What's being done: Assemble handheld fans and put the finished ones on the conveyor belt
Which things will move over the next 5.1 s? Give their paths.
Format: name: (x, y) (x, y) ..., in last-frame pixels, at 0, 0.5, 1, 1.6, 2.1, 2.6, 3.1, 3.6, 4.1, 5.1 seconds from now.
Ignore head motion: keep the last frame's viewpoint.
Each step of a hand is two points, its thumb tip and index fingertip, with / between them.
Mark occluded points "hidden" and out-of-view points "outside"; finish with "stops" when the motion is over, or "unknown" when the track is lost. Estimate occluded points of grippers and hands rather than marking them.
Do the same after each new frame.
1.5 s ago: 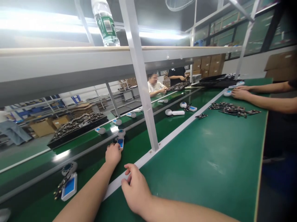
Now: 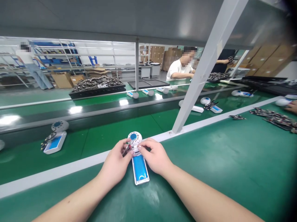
white handheld fan with blue battery: (138, 158) (137, 162) (141, 164) (142, 165) (146, 164) (147, 164) (146, 166) (129, 140) (67, 142) (67, 142)
white handheld fan with blue battery: (195, 108) (195, 108) (195, 108) (195, 108) (195, 108) (195, 108) (195, 108) (195, 108) (142, 117) (140, 165)
left hand: (134, 149)/(132, 142) (134, 150)/(137, 146) (138, 155)/(135, 146) (136, 156)/(141, 149) (137, 157)/(141, 149) (137, 159)/(143, 150) (136, 160)/(144, 153) (119, 134)/(116, 126) (137, 119)/(136, 109) (141, 139)/(137, 138)
right hand: (140, 147)/(136, 149) (140, 153)/(138, 154) (139, 158)/(138, 160) (142, 157)/(141, 158) (144, 157)/(144, 159) (143, 155)/(144, 161) (142, 155)/(144, 162) (141, 149)/(138, 145) (139, 150)/(136, 148) (142, 150)/(142, 153)

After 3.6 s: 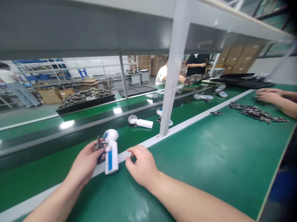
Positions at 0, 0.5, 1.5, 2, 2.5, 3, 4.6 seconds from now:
white handheld fan with blue battery: (111, 152) (45, 164) stops
white handheld fan with blue battery: (141, 122) (134, 124) (131, 179) (127, 176) (126, 179) (126, 184) (69, 146)
left hand: (107, 146)/(104, 139) (127, 128)/(125, 118) (128, 148)/(126, 147) (121, 172)/(120, 149) (121, 165)/(125, 164) (121, 170)/(127, 163) (70, 137)/(61, 133)
right hand: (129, 158)/(126, 154) (128, 159)/(125, 157) (131, 159)/(131, 162) (130, 160)/(127, 162) (126, 167)/(124, 167) (128, 168)/(128, 173) (125, 162)/(122, 159)

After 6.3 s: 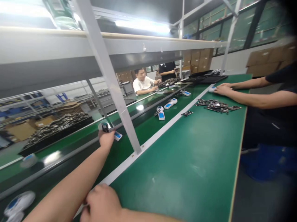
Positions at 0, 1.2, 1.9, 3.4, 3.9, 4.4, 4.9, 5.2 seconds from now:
white handheld fan with blue battery: (111, 131) outside outside hidden hidden hidden outside outside
white handheld fan with blue battery: (171, 104) (171, 104) (171, 104) (171, 104) (147, 120) (132, 128) outside outside
left hand: (113, 129)/(110, 130) (89, 209)/(95, 194) (88, 215)/(96, 201) (128, 136)/(125, 132) (141, 124)/(140, 120) (128, 129)/(127, 129) outside outside
right hand: (82, 216)/(85, 210) (97, 205)/(92, 210) (97, 209)/(96, 217) unknown

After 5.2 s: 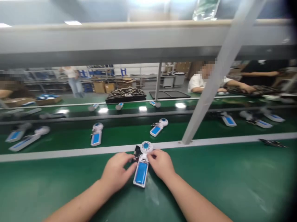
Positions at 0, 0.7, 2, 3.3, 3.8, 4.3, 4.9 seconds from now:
white handheld fan with blue battery: (142, 165) (146, 154) (154, 152) hidden hidden (118, 130) (118, 130)
white handheld fan with blue battery: (227, 119) (227, 119) (227, 119) (227, 119) (227, 119) (176, 120) (148, 152)
left hand: (139, 164)/(137, 155) (137, 150)/(136, 155) (141, 157)/(150, 150) unknown

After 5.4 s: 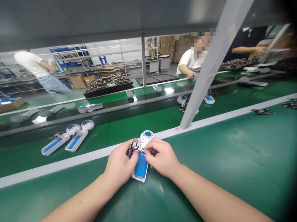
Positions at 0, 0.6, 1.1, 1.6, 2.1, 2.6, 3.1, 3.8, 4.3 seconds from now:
white handheld fan with blue battery: (142, 157) (146, 159) (147, 161) (146, 161) (130, 150) (50, 137) stops
white handheld fan with blue battery: (209, 98) (209, 98) (209, 98) (209, 98) (209, 98) (209, 98) (174, 101) (144, 145) (147, 146)
left hand: (135, 150)/(137, 143) (139, 155)/(145, 150) (140, 156)/(146, 147) (137, 159)/(145, 148) (122, 138)/(124, 132) (153, 105)/(150, 104) (177, 110)/(174, 107) (145, 161)/(145, 163) (142, 150)/(139, 143)
right hand: (148, 151)/(145, 153) (147, 154)/(145, 158) (148, 154)/(147, 160) (145, 155)/(145, 163) (142, 152)/(141, 149) (134, 154)/(136, 151) (139, 149)/(140, 144) (157, 135)/(158, 129) (143, 160)/(143, 160)

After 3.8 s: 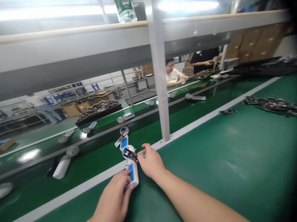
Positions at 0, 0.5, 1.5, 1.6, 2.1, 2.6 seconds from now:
white handheld fan with blue battery: (131, 166) (108, 174) (111, 187) (114, 186) (120, 183) (124, 182)
left hand: (130, 184)/(131, 185) (126, 173)/(126, 165) (125, 176)/(127, 169) (126, 177)/(129, 169) (128, 180)/(131, 170) (124, 183)/(131, 170)
right hand: (142, 154)/(143, 147) (127, 183)/(128, 183) (132, 177)/(129, 180) (132, 178)/(131, 180) stops

